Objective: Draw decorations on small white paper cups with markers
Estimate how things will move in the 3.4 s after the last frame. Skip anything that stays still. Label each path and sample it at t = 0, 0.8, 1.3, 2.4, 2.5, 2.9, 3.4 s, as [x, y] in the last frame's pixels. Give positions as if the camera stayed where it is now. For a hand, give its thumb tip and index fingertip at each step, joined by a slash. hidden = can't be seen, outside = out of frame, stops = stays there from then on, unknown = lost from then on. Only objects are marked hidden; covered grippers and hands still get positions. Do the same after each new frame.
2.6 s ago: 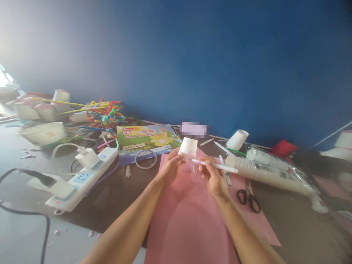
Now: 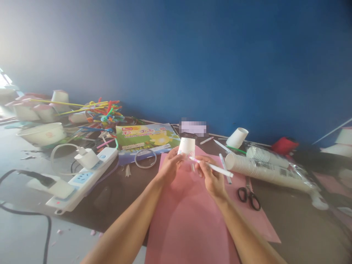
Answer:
left hand: [186, 155]/[187, 146] [183, 153]/[186, 145] [182, 151]/[185, 149] [185, 154]/[188, 149] [185, 154]/[188, 150] [186, 155]/[188, 154] [185, 155]/[188, 153]
right hand: [201, 161]/[196, 159] [205, 159]/[199, 158] [210, 155]/[210, 148] [207, 161]/[198, 159] [206, 160]/[197, 160] [202, 162]/[196, 158] [201, 161]/[195, 157]

